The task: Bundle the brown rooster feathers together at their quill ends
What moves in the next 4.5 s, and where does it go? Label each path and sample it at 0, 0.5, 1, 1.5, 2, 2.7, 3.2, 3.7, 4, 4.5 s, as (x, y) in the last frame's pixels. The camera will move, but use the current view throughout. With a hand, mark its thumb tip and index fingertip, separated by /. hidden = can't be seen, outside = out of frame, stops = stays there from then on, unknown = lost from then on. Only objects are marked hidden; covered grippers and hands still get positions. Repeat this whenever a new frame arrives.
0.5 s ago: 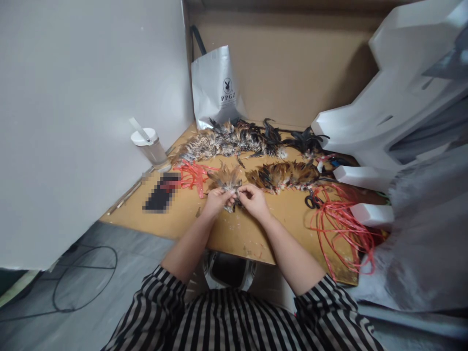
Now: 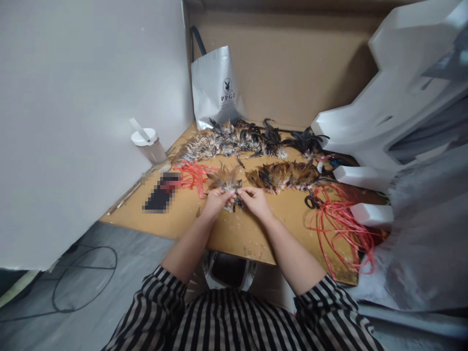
bunch of brown rooster feathers: (225, 179) (227, 180) (227, 180) (226, 180) (228, 180) (231, 183) (229, 181) (234, 185) (233, 187) (236, 184)
left hand: (235, 191)/(235, 195) (235, 192)/(236, 194) (236, 192)/(236, 196) (235, 191)/(235, 196) (237, 192)/(237, 197) (238, 195)/(240, 199) (238, 194)/(239, 199) (242, 200)/(242, 207) (243, 205)/(242, 211) (244, 202)/(243, 204)
right hand: (239, 192)/(237, 195) (238, 191)/(238, 190) (238, 193)/(235, 192) (242, 186)/(240, 193) (240, 193)/(241, 198) (242, 190)/(244, 193) (238, 193)/(240, 193) (240, 194)/(246, 201) (236, 201)/(241, 203) (238, 197)/(244, 200)

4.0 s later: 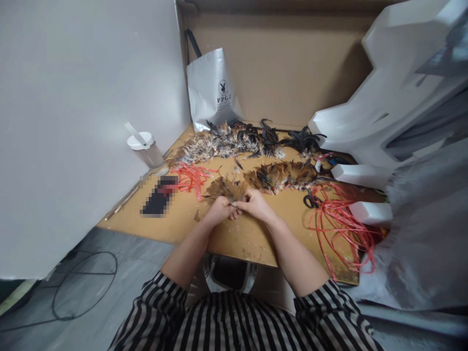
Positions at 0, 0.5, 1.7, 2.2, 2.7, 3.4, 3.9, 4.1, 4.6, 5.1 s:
bunch of brown rooster feathers: (230, 189) (233, 185) (227, 182) (219, 179) (223, 180) (223, 179) (225, 182) (219, 178) (225, 185) (227, 185)
left hand: (241, 207)/(240, 213) (242, 204)/(241, 205) (234, 196)/(237, 194) (228, 190)/(231, 189) (230, 192)/(232, 192) (229, 191)/(232, 190) (232, 194)/(234, 193) (227, 189)/(229, 189) (233, 196)/(236, 196) (234, 196)/(237, 195)
right hand: (234, 203)/(239, 205) (236, 199)/(242, 202) (237, 196)/(236, 187) (248, 199)/(249, 200) (252, 197)/(251, 200) (247, 193)/(250, 192) (241, 194)/(246, 196) (243, 195)/(247, 197) (243, 193)/(247, 196) (239, 193)/(245, 196)

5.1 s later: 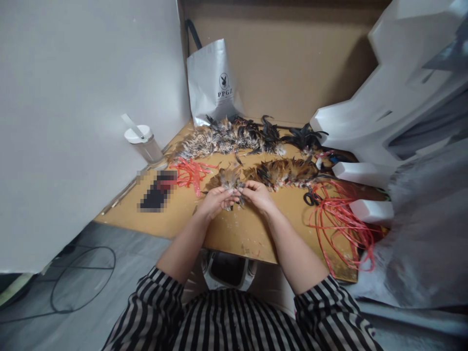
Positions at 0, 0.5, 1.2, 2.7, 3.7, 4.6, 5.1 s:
right hand: (239, 189)/(245, 192) (240, 190)/(239, 188) (237, 192)/(242, 193) (244, 197)/(243, 199) (237, 189)/(238, 189) stops

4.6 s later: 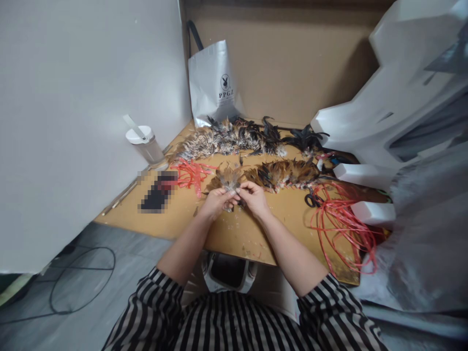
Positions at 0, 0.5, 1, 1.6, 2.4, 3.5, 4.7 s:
left hand: (236, 193)/(237, 196) (237, 193)/(238, 197) (233, 190)/(235, 192) (231, 188)/(232, 188) (234, 191)/(235, 191) (236, 198)/(237, 204) (238, 198)/(239, 202)
right hand: (237, 190)/(240, 190) (238, 189)/(242, 192) (245, 189)/(245, 188) (250, 200)/(251, 203) (244, 189)/(247, 191) (237, 197)/(239, 200) (236, 194)/(241, 198)

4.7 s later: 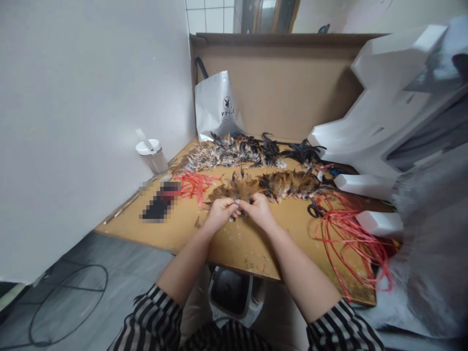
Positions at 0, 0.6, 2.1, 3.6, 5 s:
bunch of brown rooster feathers: (236, 189) (229, 185) (159, 191) (219, 195) (221, 197)
short red plastic string: hidden hidden (193, 203) (231, 220) (233, 219)
left hand: (239, 205)/(240, 210) (234, 199)/(238, 199) (173, 203)/(174, 199) (223, 208)/(224, 207) (226, 211)/(225, 211)
right hand: (237, 201)/(243, 206) (236, 202)/(235, 194) (195, 203)/(196, 202) (230, 212)/(231, 213) (229, 212)/(231, 216)

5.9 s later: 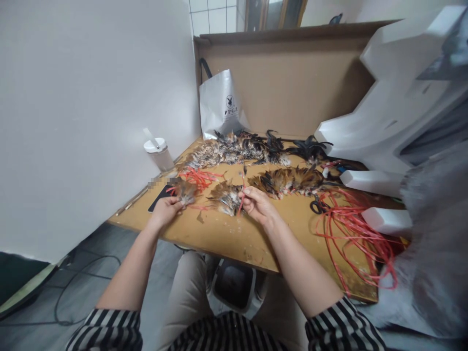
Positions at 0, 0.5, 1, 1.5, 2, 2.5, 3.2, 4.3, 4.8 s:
bunch of brown rooster feathers: (184, 191) (227, 187) (228, 191) (229, 193) (228, 194) (226, 194) (229, 188) (226, 193) (223, 196)
short red plastic string: (241, 202) (236, 206) (233, 209) hidden hidden hidden hidden hidden hidden
left hand: (187, 204)/(184, 205) (223, 202)/(223, 207) (226, 204)/(228, 206) (234, 209)/(232, 211) (229, 208)/(226, 214) (238, 221)/(232, 225) (230, 201)/(227, 204) (230, 209)/(231, 209) (233, 233)/(229, 237)
right hand: (244, 192)/(246, 192) (236, 208)/(237, 208) (234, 208)/(235, 210) (232, 203)/(238, 206) (232, 207)/(237, 211) (238, 205)/(238, 208) (230, 207)/(230, 211) (232, 208)/(233, 211) (230, 224)/(233, 226)

